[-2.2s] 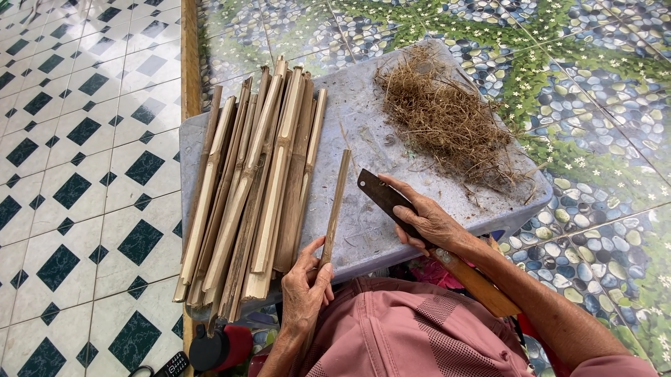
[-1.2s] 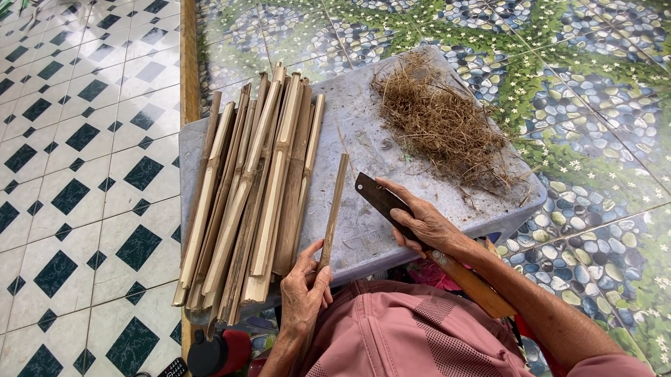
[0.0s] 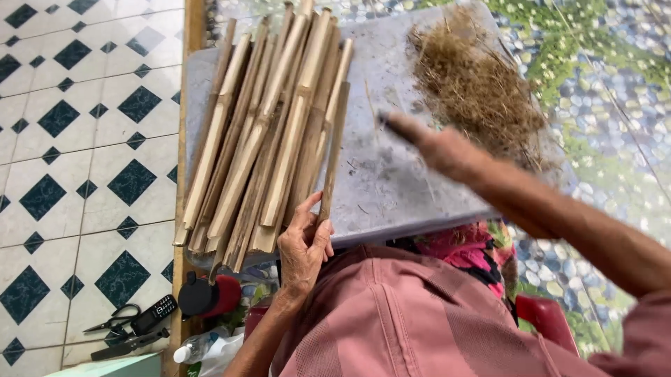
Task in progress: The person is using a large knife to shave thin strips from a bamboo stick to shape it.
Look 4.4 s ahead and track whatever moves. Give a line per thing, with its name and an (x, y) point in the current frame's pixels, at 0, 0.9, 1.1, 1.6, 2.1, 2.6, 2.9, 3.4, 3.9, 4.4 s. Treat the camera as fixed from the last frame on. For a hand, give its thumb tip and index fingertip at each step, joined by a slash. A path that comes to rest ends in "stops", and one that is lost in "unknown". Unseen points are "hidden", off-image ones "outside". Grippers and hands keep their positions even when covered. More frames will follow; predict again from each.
large knife with wooden handle: (461, 168) (451, 137) (446, 156) (436, 276) (461, 247) (478, 243) (457, 259) (455, 258) (455, 255) (437, 275)
thin bamboo stick: (326, 205) (326, 206) (332, 212) (351, 222) (351, 225) (347, 232) stops
left hand: (325, 221)/(320, 195) (325, 223)/(321, 195) (330, 224)/(330, 199) (352, 232)/(354, 217) (348, 237)/(351, 227) (350, 239)/(348, 218) (352, 235)/(350, 218) (350, 236)/(348, 217) (351, 238)/(347, 215) (348, 231)/(347, 217)
right hand: (399, 159)/(381, 129) (416, 103)/(404, 78) (414, 104)/(401, 70) (389, 232)/(368, 196) (424, 201)/(407, 172) (448, 184)/(434, 155) (417, 209)/(398, 176) (415, 209)/(397, 178) (415, 207)/(399, 175) (392, 234)/(374, 198)

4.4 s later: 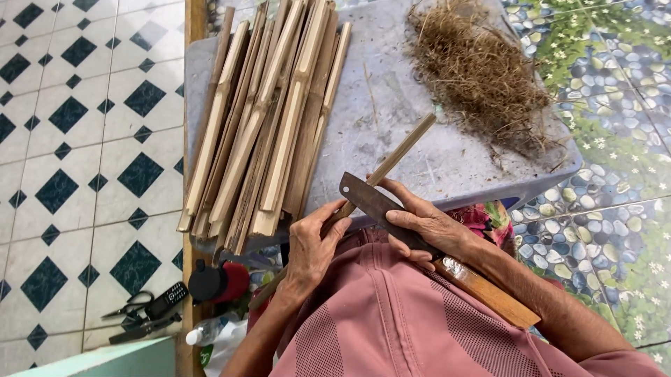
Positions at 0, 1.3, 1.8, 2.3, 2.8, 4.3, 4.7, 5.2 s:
large knife with wooden handle: (434, 256) (426, 257) (439, 239) (443, 234) (423, 256) (454, 231) (426, 256) (434, 256)
right hand: (389, 216)/(371, 181) (382, 222)/(366, 183) (402, 201)/(386, 163) (405, 198)/(395, 161) (378, 222)/(361, 182) (419, 186)/(406, 152) (380, 218)/(360, 179) (387, 218)/(363, 182)

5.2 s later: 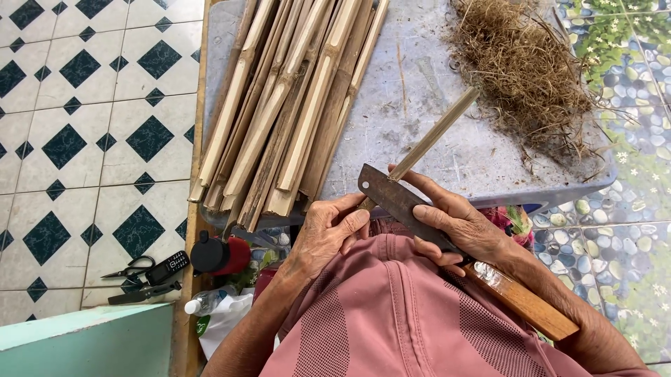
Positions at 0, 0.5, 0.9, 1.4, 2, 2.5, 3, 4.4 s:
large knife with wooden handle: (462, 258) (516, 216) (556, 196) (509, 220) (514, 214) (505, 219) (506, 216) (530, 212)
left hand: (368, 212)/(377, 198) (370, 216)/(378, 193) (365, 211)/(364, 184) (371, 218)/(375, 195) (370, 222)/(377, 200) (370, 221)/(376, 199) (371, 219)/(377, 195) (366, 204)/(370, 186)
right hand: (417, 212)/(394, 172) (489, 160)/(479, 117) (542, 131)/(538, 100) (481, 164)/(485, 109) (491, 163)/(493, 108) (483, 167)/(494, 107) (482, 164)/(482, 115) (511, 149)/(501, 118)

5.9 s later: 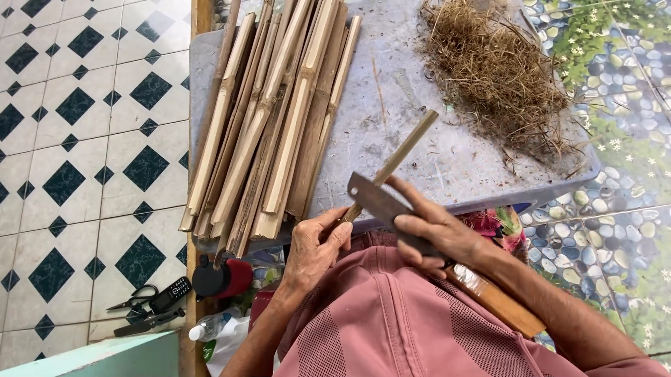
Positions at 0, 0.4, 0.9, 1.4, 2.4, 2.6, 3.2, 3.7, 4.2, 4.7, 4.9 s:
large knife with wooden handle: (441, 261) (490, 218) (495, 218) (501, 216) (482, 264) (496, 236) (508, 224) (448, 270) (438, 274) (446, 266) (447, 262)
thin bamboo stick: (348, 216) (352, 228) (352, 225) (356, 227) (326, 149) (399, 149) (464, 136) (408, 157) stops
left hand: (349, 225)/(354, 210) (355, 233)/(363, 218) (352, 237)/(350, 210) (356, 240)/(354, 213) (330, 159)/(318, 139) (349, 184)/(355, 155) (369, 251)/(386, 238) (353, 228)/(367, 226) (357, 229)/(372, 230) (354, 231)/(369, 216) (358, 226)/(373, 214)
right hand: (402, 224)/(389, 179) (460, 171)/(449, 134) (463, 165)/(451, 130) (468, 159)/(457, 119) (450, 217)/(432, 155) (477, 181)/(460, 130) (486, 173)/(484, 113) (401, 233)/(382, 191) (388, 240)/(369, 208) (399, 222)/(380, 185) (401, 221)/(386, 182)

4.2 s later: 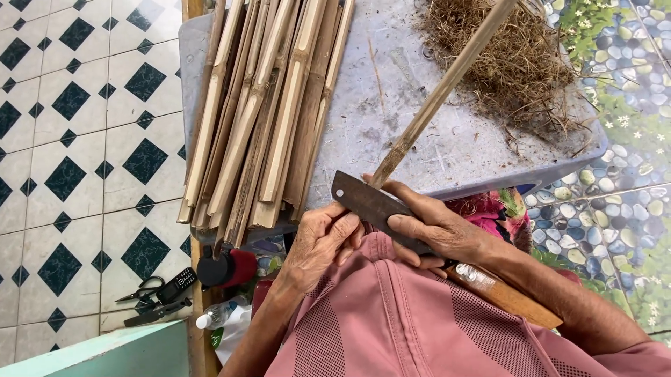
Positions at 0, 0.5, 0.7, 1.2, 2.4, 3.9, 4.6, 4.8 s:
large knife with wooden handle: (441, 259) (449, 250) (451, 246) (451, 245) (446, 251) (440, 258) (451, 237) (458, 236)
thin bamboo stick: (407, 139) (409, 136) (408, 137) (407, 138) (390, 162) (365, 166) (369, 174) (369, 166)
left hand: (357, 215)/(374, 216) (355, 217)/(370, 201) (359, 212)/(374, 199) (354, 213)/(370, 202) (351, 213)/(363, 201) (351, 215)/(361, 189) (354, 223)/(363, 192) (349, 220)/(355, 188)
right hand: (390, 225)/(370, 193) (401, 207)/(381, 169) (402, 205)/(387, 167) (401, 205)/(386, 165) (400, 216)/(377, 170) (398, 207)/(381, 155) (415, 185)/(395, 145) (421, 184)/(404, 141)

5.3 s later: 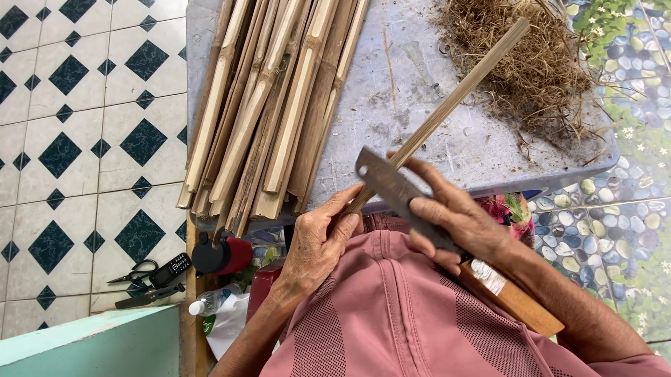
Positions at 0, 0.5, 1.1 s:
large knife with wooden handle: (456, 250) (468, 240) (461, 243)
right hand: (416, 206)/(398, 162) (434, 193)/(416, 147) (415, 201)/(393, 166)

